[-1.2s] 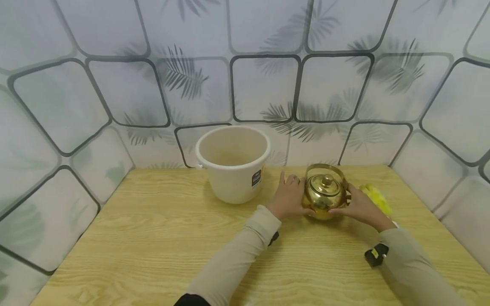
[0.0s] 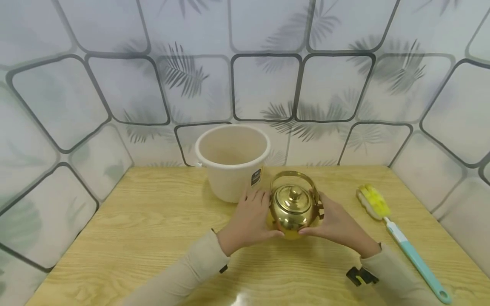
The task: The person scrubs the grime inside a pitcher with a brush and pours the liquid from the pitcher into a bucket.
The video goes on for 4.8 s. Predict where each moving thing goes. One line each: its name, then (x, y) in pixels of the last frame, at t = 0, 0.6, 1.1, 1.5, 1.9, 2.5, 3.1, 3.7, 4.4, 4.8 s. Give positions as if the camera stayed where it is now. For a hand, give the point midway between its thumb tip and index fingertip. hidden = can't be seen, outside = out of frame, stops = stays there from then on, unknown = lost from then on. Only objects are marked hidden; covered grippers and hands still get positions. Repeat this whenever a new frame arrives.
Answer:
gold metal teapot: (292, 213) (267, 226) (264, 230) stops
gold teapot lid: (293, 199) (293, 199) (293, 199) (293, 199) (293, 199) (261, 216) (261, 213) (285, 191) (305, 184) (307, 190)
left hand: (276, 212) (252, 225) (250, 231) (245, 220) (242, 212) stops
right hand: (303, 209) (275, 221) (273, 224) (282, 211) (266, 208) (259, 213) (260, 207) (282, 184) (304, 180) (307, 183)

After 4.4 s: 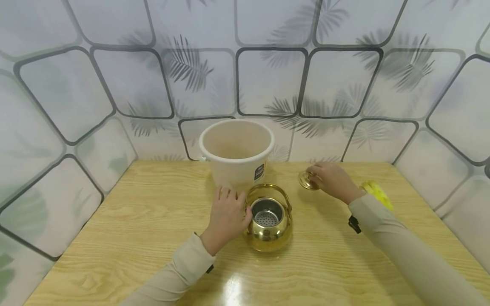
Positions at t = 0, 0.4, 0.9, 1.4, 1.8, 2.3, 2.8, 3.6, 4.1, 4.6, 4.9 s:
gold teapot lid: (309, 180) (311, 186) (311, 189) stops
right hand: (308, 176) (310, 179) (311, 184) (311, 187) (311, 187) (309, 182) (288, 196) (270, 232) (271, 230) (276, 226) (279, 224)

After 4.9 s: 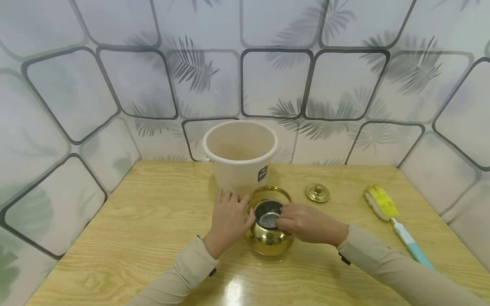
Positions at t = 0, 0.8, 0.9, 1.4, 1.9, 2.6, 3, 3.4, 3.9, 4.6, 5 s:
steel tea strainer basket: (269, 215) (270, 211) (271, 209) (284, 195) (313, 187) (338, 196) (344, 201) (344, 205) stops
right hand: (282, 226) (280, 222) (281, 221) (293, 205) (321, 198) (343, 204) (348, 208) (348, 210) (347, 215) (348, 214) (365, 210)

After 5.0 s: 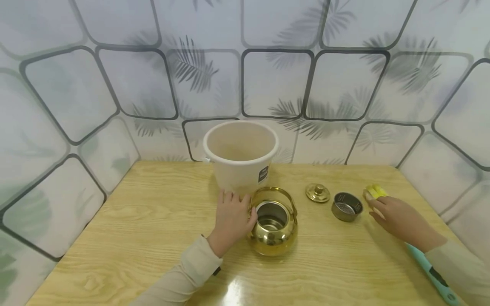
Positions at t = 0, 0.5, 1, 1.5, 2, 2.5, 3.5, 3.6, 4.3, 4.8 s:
yellow sponge brush with blue handle: (413, 250) (413, 250) (403, 233) (407, 232) (417, 219) (424, 202) (370, 182) (361, 184) (329, 194) (320, 187)
right hand: (365, 208) (395, 223) (405, 241) (410, 243) (423, 231) (433, 214) (382, 186) (372, 187) (334, 194) (324, 184)

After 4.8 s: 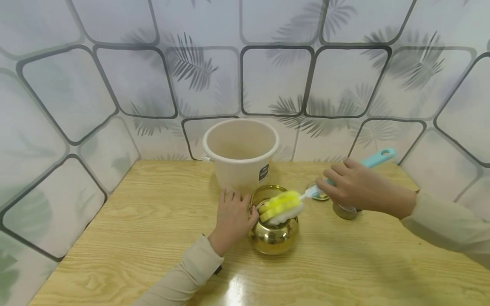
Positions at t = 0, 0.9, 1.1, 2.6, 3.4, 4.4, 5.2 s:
yellow sponge brush with blue handle: (320, 188) (283, 188) (277, 188) (277, 191) (280, 186) stops
right hand: (325, 183) (284, 188) (279, 192) (280, 188) (283, 187) (279, 193) (279, 191)

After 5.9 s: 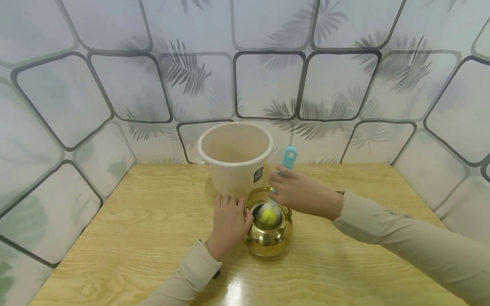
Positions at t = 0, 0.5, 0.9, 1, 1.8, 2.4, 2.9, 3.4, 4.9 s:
right hand: (279, 191) (281, 193) (281, 200) (279, 201) (271, 194) (272, 191) (279, 192) stops

